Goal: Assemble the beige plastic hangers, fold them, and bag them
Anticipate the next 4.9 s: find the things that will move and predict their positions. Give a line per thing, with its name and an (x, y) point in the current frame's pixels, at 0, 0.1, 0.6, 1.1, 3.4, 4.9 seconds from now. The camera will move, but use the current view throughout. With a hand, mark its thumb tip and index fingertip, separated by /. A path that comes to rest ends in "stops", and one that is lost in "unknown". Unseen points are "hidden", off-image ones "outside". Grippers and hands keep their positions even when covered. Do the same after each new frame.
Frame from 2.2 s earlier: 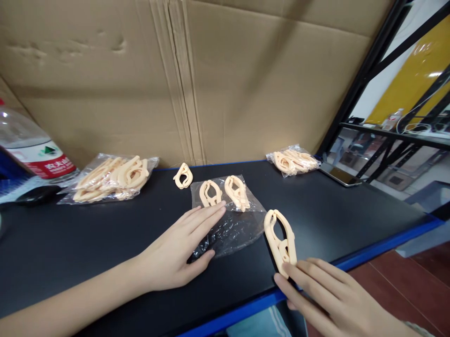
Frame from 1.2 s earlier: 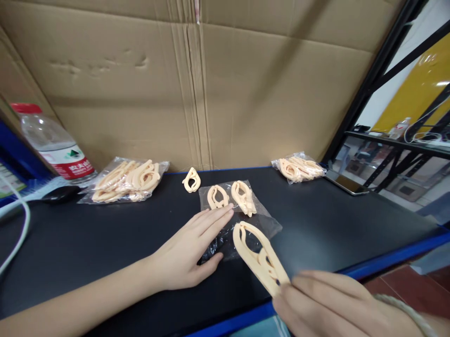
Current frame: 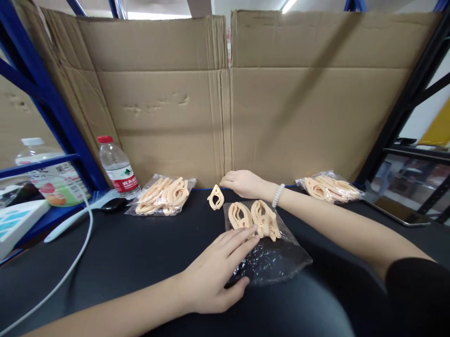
clear plastic bag of beige hangers: (264, 242) (264, 242) (264, 242) (264, 242) (264, 242) (261, 229)
left hand: (241, 279)/(264, 240) (241, 281)/(263, 241) (238, 284)/(261, 241) (239, 284)/(260, 241) (249, 278)/(267, 239) (233, 263)/(239, 271)
right hand: (232, 186)/(224, 190) (226, 187)/(216, 190) (215, 197)/(214, 195) (229, 195)/(225, 194) unknown

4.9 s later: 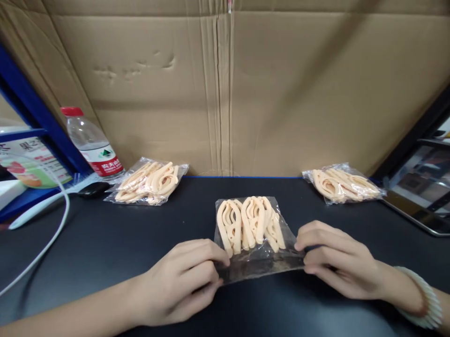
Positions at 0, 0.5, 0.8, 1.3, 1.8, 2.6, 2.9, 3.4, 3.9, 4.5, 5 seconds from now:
clear plastic bag of beige hangers: (255, 236) (254, 231) (252, 229) (251, 226) (251, 224) (251, 219) (250, 216) (154, 184) (150, 181) (138, 177) (138, 177)
left hand: (215, 277)/(220, 291) (221, 240)/(212, 241) (217, 238)/(217, 223) (207, 257)/(236, 248) (225, 299)/(250, 242) (219, 247)/(230, 247) (205, 207)/(212, 213) (135, 145)/(137, 149) unknown
right hand: (309, 263)/(309, 271) (292, 233)/(292, 230) (291, 237)/(287, 240) (293, 235)/(274, 235) (297, 237)/(270, 227) (295, 233)/(282, 235) (296, 204)/(291, 214) (192, 146)/(191, 156) (176, 160)/(181, 158) (259, 164)/(263, 176) (366, 165)/(359, 170)

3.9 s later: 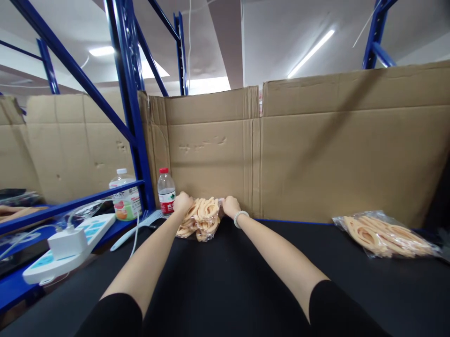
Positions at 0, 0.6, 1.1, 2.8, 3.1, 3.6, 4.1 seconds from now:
right hand: (220, 200)/(222, 199) (291, 207)/(296, 218) (402, 212)/(397, 217) outside/(219, 336) (305, 240)/(318, 229) outside/(194, 320) unknown

